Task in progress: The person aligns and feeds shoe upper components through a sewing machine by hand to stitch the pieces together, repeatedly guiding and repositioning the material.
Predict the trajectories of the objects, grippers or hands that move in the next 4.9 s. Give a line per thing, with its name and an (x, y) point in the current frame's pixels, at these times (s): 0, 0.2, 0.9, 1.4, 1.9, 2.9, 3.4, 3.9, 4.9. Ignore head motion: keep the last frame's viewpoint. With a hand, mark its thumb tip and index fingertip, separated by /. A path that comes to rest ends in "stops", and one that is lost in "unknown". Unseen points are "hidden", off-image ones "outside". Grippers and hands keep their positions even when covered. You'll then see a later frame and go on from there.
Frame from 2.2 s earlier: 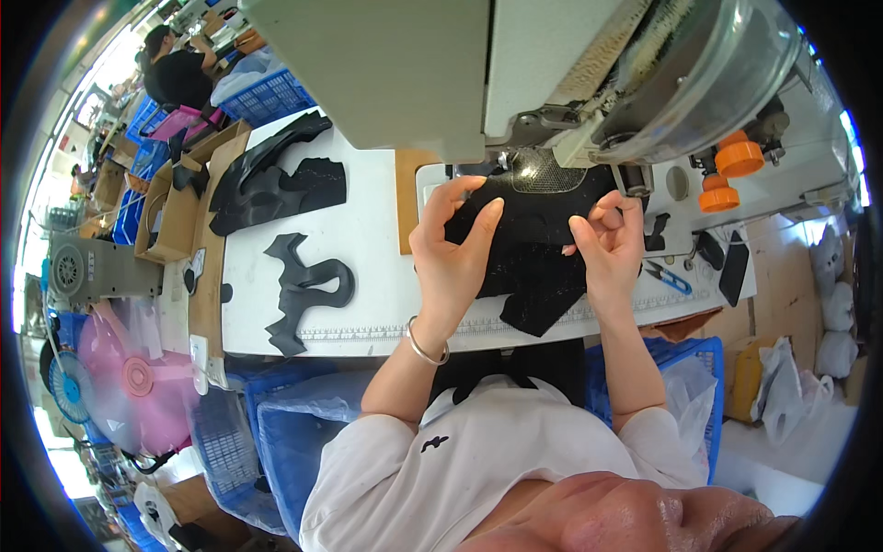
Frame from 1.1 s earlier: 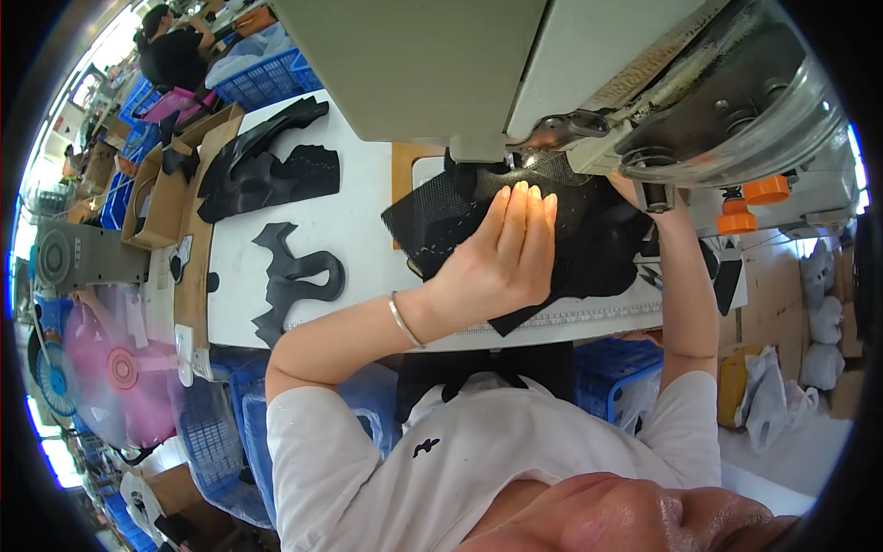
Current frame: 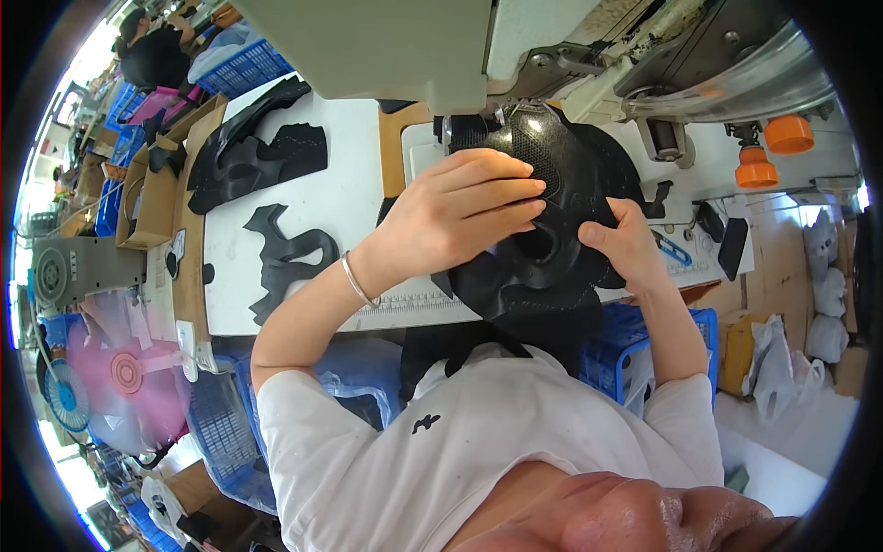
black mesh shoe upper with overlay: (555, 207) (555, 209) (547, 207) (548, 201) (546, 189) (523, 174) (506, 159) (508, 155) (514, 165)
left hand: (509, 220)/(531, 204) (514, 228)/(534, 210) (501, 214)/(524, 208) (511, 207)/(523, 202) (501, 180)/(519, 173) (528, 239)/(494, 157) (460, 210)/(476, 182) (463, 177)/(472, 159) (481, 157)/(482, 140)
right hand: (572, 229)/(567, 222) (574, 231)/(568, 220) (570, 229)/(571, 225) (576, 221)/(583, 222) (574, 198)/(579, 202) (529, 193)/(538, 192) (508, 175)/(509, 183) (509, 177)/(510, 188) (541, 136)/(538, 140)

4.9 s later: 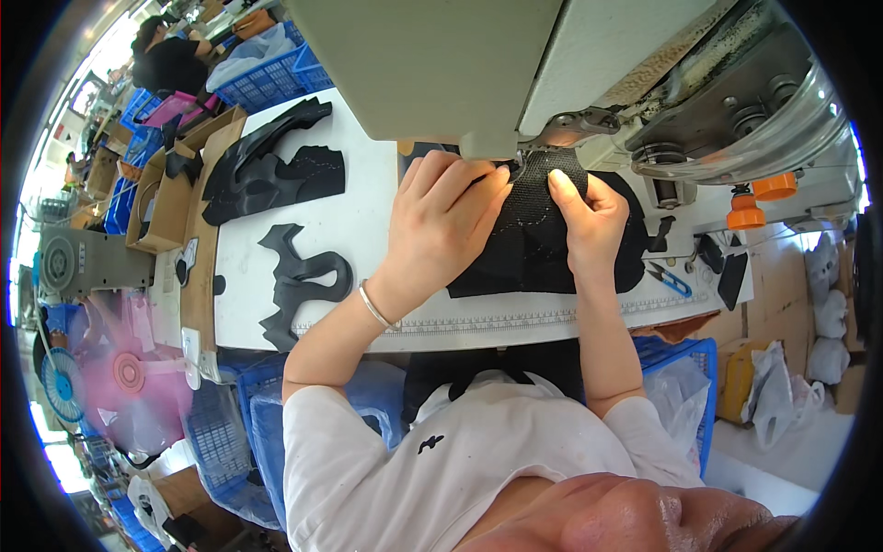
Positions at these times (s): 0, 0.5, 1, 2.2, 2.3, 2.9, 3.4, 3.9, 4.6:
black mesh shoe upper with overlay: (527, 200) (533, 195) (530, 200) (521, 198) (519, 203) (523, 204) (529, 196) (532, 195) (527, 227)
left hand: (497, 193)/(498, 177) (507, 196)/(507, 177) (493, 214)/(499, 187) (488, 215)/(501, 189) (480, 213)/(493, 191) (474, 222)/(488, 198) (489, 208)/(496, 187) (512, 193)/(513, 175) (466, 214)/(508, 189)
right hand: (552, 173)/(549, 177) (560, 154)/(563, 150) (513, 240)/(503, 226) (525, 210)/(519, 199) (500, 226)/(498, 215) (486, 230)/(486, 219) (483, 234)/(476, 238) (511, 217)/(513, 231) (556, 188)/(544, 185)

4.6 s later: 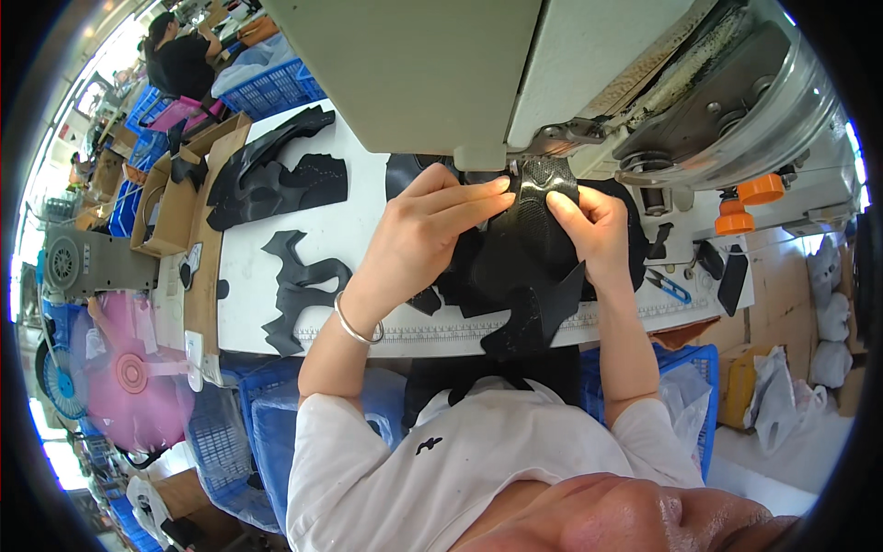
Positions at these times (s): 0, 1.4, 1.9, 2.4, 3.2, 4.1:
black mesh shoe upper with overlay: (524, 235) (539, 229) (537, 228) (546, 224) (526, 221) (521, 190)
left hand: (464, 222)/(505, 197) (502, 261)/(514, 260) (507, 254)/(519, 257) (510, 233)/(524, 233) (468, 215)/(491, 196) (513, 243)/(527, 223)
right hand: (553, 197)/(541, 193) (581, 244)/(594, 247) (585, 242)/(587, 256) (595, 211)/(599, 225) (567, 223)/(572, 231) (542, 194)/(551, 220)

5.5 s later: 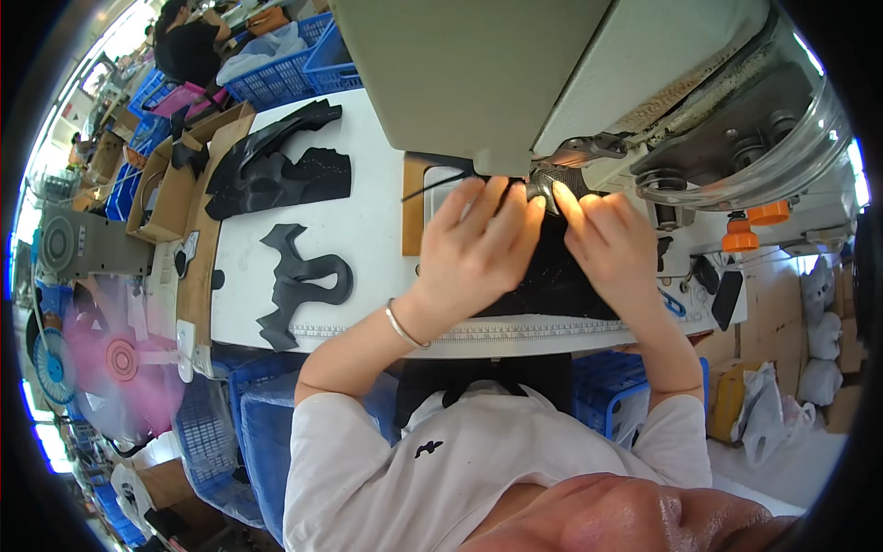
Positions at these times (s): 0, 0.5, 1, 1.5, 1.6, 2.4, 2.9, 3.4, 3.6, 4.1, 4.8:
black mesh shoe upper with overlay: (538, 186) (539, 174) (494, 162) (441, 205) (435, 206) (283, 152) (274, 167) (277, 158) stops
black mesh shoe upper: (549, 283) (549, 283) (549, 283) (549, 283) (549, 283) (549, 283) (552, 258) (557, 261) (602, 286) (566, 280) (555, 253)
black wavy overlay piece: (290, 280) (290, 280) (290, 280) (290, 280) (290, 280) (290, 280) (290, 280) (292, 283) (279, 280) (529, 281) (553, 275)
left hand: (512, 220)/(528, 204) (490, 201)/(505, 185) (512, 128)/(522, 117) (442, 356)/(437, 289) (364, 300)/(329, 254) (216, 178)/(216, 172) (293, 193)/(317, 152) (282, 250)/(294, 231) (254, 255)/(265, 228) (482, 298)/(504, 281) (499, 247)/(524, 228)
right hand: (581, 228)/(565, 198) (579, 205)/(561, 180) (582, 197)/(574, 167) (501, 248)/(488, 231) (491, 254)/(479, 235) (527, 269)/(519, 239) (594, 223)/(602, 184) (610, 202)/(618, 154) (675, 269)/(675, 229) (581, 202)/(586, 183) (588, 197)/(603, 191)

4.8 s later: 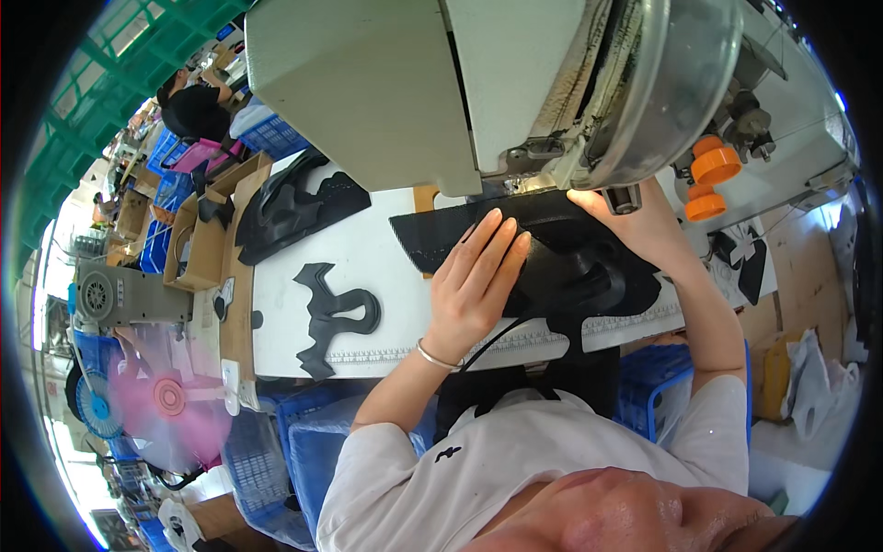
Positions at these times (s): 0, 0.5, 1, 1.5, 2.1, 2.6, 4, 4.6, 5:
black mesh shoe upper: (559, 255) (562, 258) (561, 257) (566, 258) (575, 250) (552, 254) (534, 239) (560, 238) (546, 244)
left hand: (505, 258)/(522, 236) (526, 247)/(531, 212) (531, 239)/(524, 212) (539, 240)/(528, 214) (516, 233)/(493, 201) (514, 229)/(492, 203) (584, 238)/(561, 213) (534, 238)/(542, 213) (488, 234)/(514, 221)
right hand: (581, 195)/(595, 187) (574, 179)/(569, 156) (581, 150)/(579, 131) (603, 139)/(602, 123) (659, 189)/(669, 180) (586, 237)/(586, 230) (596, 216)/(599, 186) (603, 160)/(598, 153) (584, 203)/(593, 191)

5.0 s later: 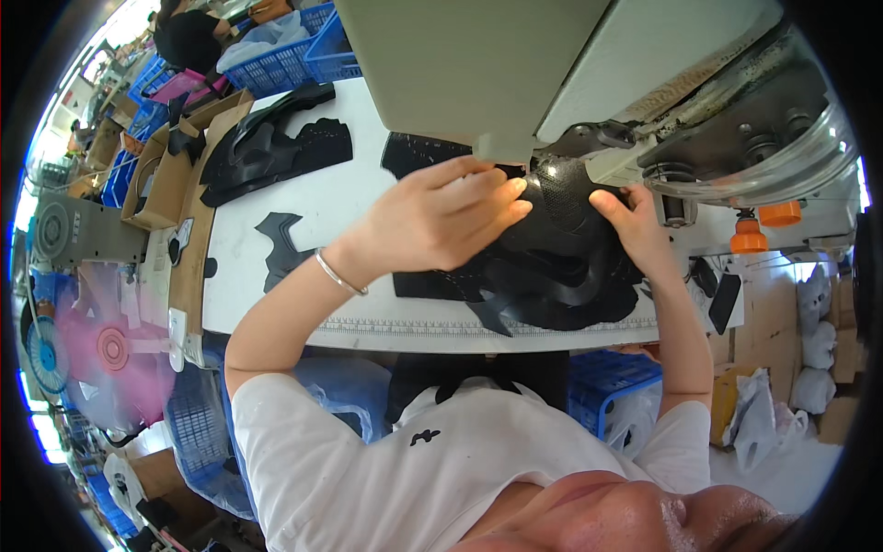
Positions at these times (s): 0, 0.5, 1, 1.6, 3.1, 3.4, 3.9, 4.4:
black mesh shoe upper: (549, 235) (557, 248) (561, 250) (554, 248) (559, 232) (555, 228) (542, 219) (529, 202)
left hand: (486, 211)/(518, 202) (521, 256)/(541, 237) (522, 262)/(543, 252) (508, 250)/(528, 243) (507, 215)/(533, 203) (526, 251)/(534, 203) (522, 262)/(511, 199) (480, 238)/(491, 219)
right hand: (585, 200)/(595, 190) (578, 272)/(569, 259) (579, 271)/(573, 262) (573, 274)/(578, 274) (578, 231)/(587, 248) (569, 232)/(579, 245) (541, 229)/(548, 229) (525, 214)/(525, 221)

